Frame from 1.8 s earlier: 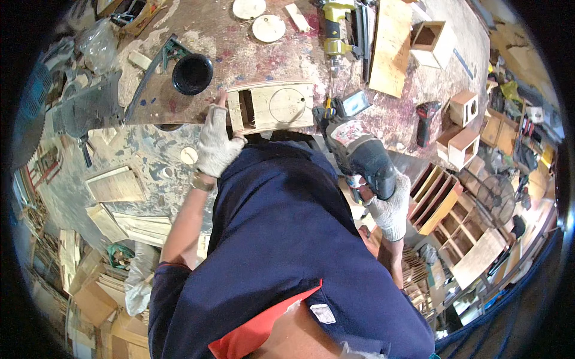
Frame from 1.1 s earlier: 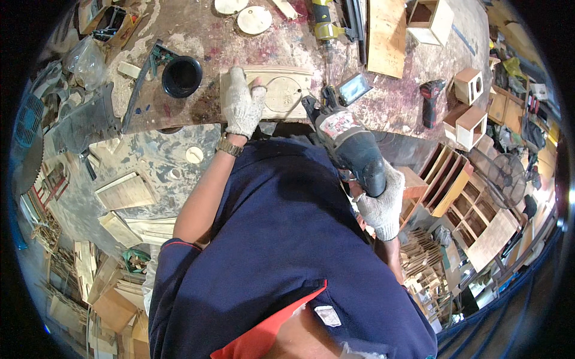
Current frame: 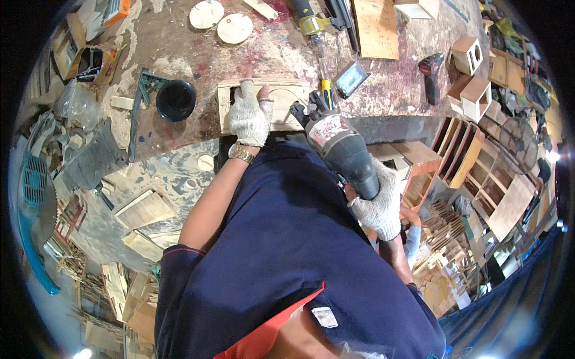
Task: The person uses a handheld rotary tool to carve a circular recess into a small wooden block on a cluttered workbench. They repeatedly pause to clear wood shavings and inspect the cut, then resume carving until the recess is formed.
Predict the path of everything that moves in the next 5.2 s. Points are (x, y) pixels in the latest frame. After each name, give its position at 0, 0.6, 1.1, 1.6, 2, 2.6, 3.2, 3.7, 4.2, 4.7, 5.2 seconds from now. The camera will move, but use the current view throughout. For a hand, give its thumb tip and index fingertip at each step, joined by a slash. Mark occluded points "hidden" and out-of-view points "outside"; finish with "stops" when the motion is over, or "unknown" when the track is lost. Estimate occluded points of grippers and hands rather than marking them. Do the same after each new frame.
black and grey electric jigsaw: (338, 146) (319, 124) (315, 130) (317, 130) (316, 133) (315, 133) (319, 126) (319, 121) (319, 117) (321, 114) (323, 110)
left hand: (267, 88)/(247, 67) (276, 86)/(250, 68) (276, 90)/(249, 71) (277, 88)/(252, 69) (277, 90)/(250, 70) (276, 92)/(252, 74) (276, 89)/(250, 71) (266, 86)/(253, 74) (263, 85)/(254, 75) stops
right hand: (349, 189)/(357, 166) (317, 157)/(328, 146) (311, 162)/(326, 153) (312, 162)/(324, 153) (309, 164)/(322, 158) (310, 163)/(324, 160) (320, 159)/(331, 147) (322, 156)/(331, 143) (326, 150)/(335, 135) (328, 150)/(341, 128) (332, 147)/(347, 119)

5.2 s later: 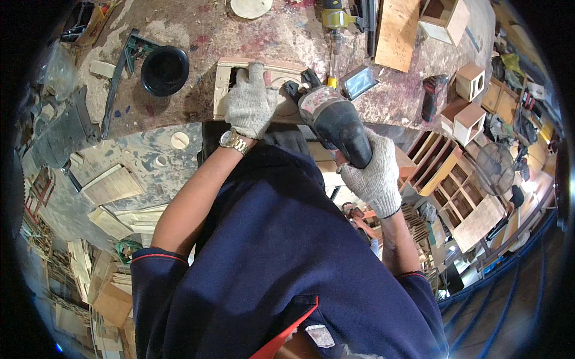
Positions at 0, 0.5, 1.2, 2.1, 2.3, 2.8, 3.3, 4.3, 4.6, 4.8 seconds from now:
black and grey electric jigsaw: (331, 117) (331, 113) (332, 105) (331, 119) (331, 124) (332, 119) (334, 112) (330, 104) stops
left hand: (271, 76)/(257, 67) (271, 77)/(258, 67) (271, 74)/(258, 68) (275, 83)/(268, 64) (281, 83)/(282, 61) (280, 84)/(281, 62) (278, 83)/(282, 60) (280, 78)/(283, 59) (281, 77)/(282, 58) (279, 78)/(278, 57)
right hand: (334, 158)/(353, 131) (336, 156)/(353, 125) (349, 148)/(353, 120) (343, 157)/(350, 134) (336, 162)/(343, 144) (341, 159)/(348, 137) (349, 152)/(356, 127) (355, 150)/(355, 123) (357, 147)/(354, 115) (362, 139)/(353, 112)

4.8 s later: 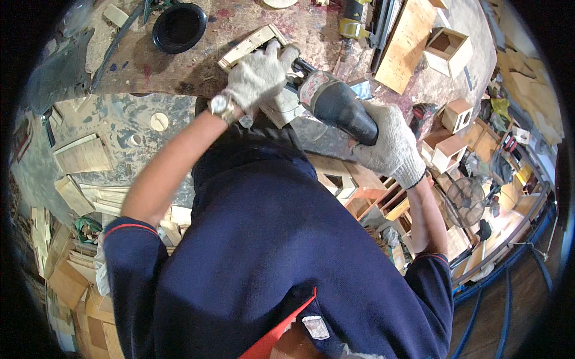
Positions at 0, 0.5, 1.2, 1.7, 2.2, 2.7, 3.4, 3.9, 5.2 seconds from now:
black and grey electric jigsaw: (332, 101) (331, 113) (340, 114) (342, 110) (340, 105) (340, 102) (337, 96) (337, 106) (331, 101)
wooden box with slot and marked circle: (270, 76) (284, 74) (291, 76) (292, 76) (291, 76) (291, 75) (290, 77) (294, 80) (284, 73)
left hand: (283, 71)/(287, 51) (273, 44)/(269, 26) (287, 44)/(289, 26) (290, 41)/(292, 27) (291, 39)/(293, 25) (292, 39)/(293, 24) (293, 38)/(291, 30) (312, 43)/(321, 37) (291, 111)/(270, 71)
right hand: (356, 141)/(352, 115) (339, 153)/(346, 134) (348, 151)/(353, 137) (355, 150)/(358, 134) (358, 145)/(359, 125) (362, 143)/(361, 122) (371, 129)/(364, 108) (356, 148)/(355, 126) (346, 142)/(349, 122)

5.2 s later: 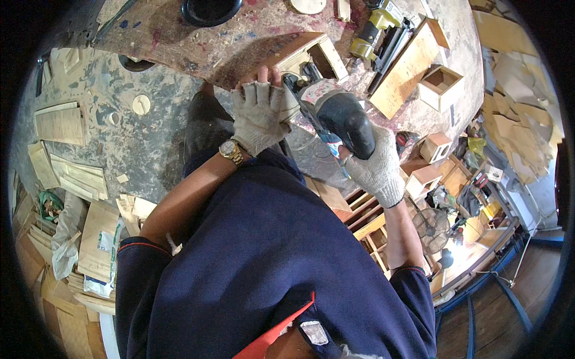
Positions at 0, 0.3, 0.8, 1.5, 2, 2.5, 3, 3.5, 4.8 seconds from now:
black and grey electric jigsaw: (334, 110) (334, 106) (332, 101) (330, 96) (328, 92) (326, 88) (323, 85) (320, 82) (323, 109)
wooden box with slot and marked circle: (289, 75) (289, 76) (288, 76) (284, 77) (282, 78) (280, 80) (279, 81) (278, 80) (280, 94)
left hand: (285, 115)/(277, 70) (285, 119)/(278, 71) (284, 117)/(268, 70) (274, 110)/(258, 70) (273, 115)/(259, 66) (268, 116)/(258, 75) (262, 115)/(254, 59) (258, 112)/(255, 58) (264, 85)/(250, 61)
right hand: (342, 152)/(346, 133) (348, 148)/(349, 127) (350, 144)/(350, 121) (353, 143)/(354, 120) (354, 137)/(353, 112) (355, 134)/(352, 101) (353, 129)/(350, 99) (354, 119)/(349, 100) (337, 149)/(339, 136)

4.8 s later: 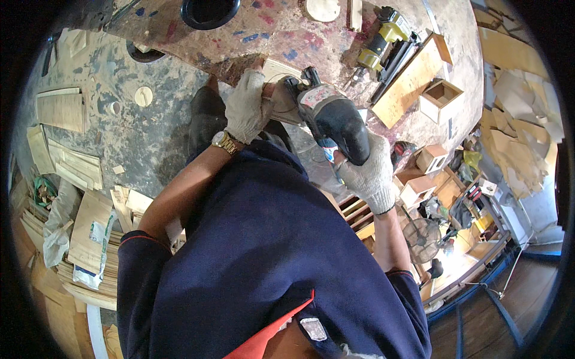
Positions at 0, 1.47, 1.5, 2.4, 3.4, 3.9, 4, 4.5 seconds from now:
black and grey electric jigsaw: (330, 115) (337, 106) (338, 105) (338, 96) (338, 97) (339, 93) (339, 92) (336, 89)
left hand: (273, 86)/(262, 62) (269, 88)/(271, 67) (268, 88)/(271, 67) (273, 75)/(272, 60) (275, 70)/(280, 54) (282, 61)/(278, 56) stops
right hand: (341, 153)/(343, 141) (354, 146)/(354, 127) (354, 145)/(354, 126) (355, 136)/(355, 117) (353, 139)/(352, 116) (356, 134)/(354, 115) stops

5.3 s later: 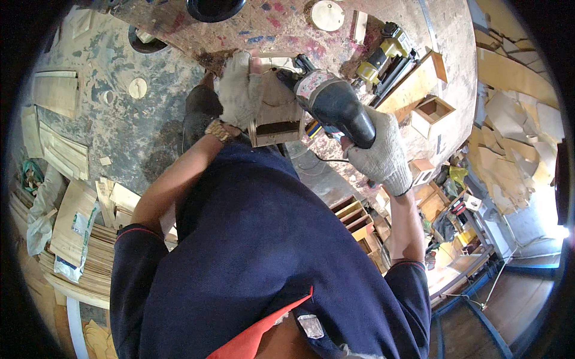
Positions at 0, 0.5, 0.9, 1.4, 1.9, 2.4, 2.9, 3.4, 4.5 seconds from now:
black and grey electric jigsaw: (330, 99) (336, 110) (337, 106) (339, 101) (339, 95) (340, 91) (338, 88) (338, 84) (336, 88)
left hand: (260, 58)/(256, 53) (280, 54)/(270, 52) (280, 55)/(271, 51) (282, 57)/(273, 49) (285, 59)/(275, 48) (285, 54)/(275, 46) stops
right hand: (347, 142)/(348, 122) (345, 151)/(346, 134) (350, 146)/(352, 130) (356, 142)/(357, 124) (361, 136)/(361, 115) (367, 128)/(363, 110) (369, 124)/(363, 104) (372, 116)/(365, 95) (367, 124)/(366, 104)

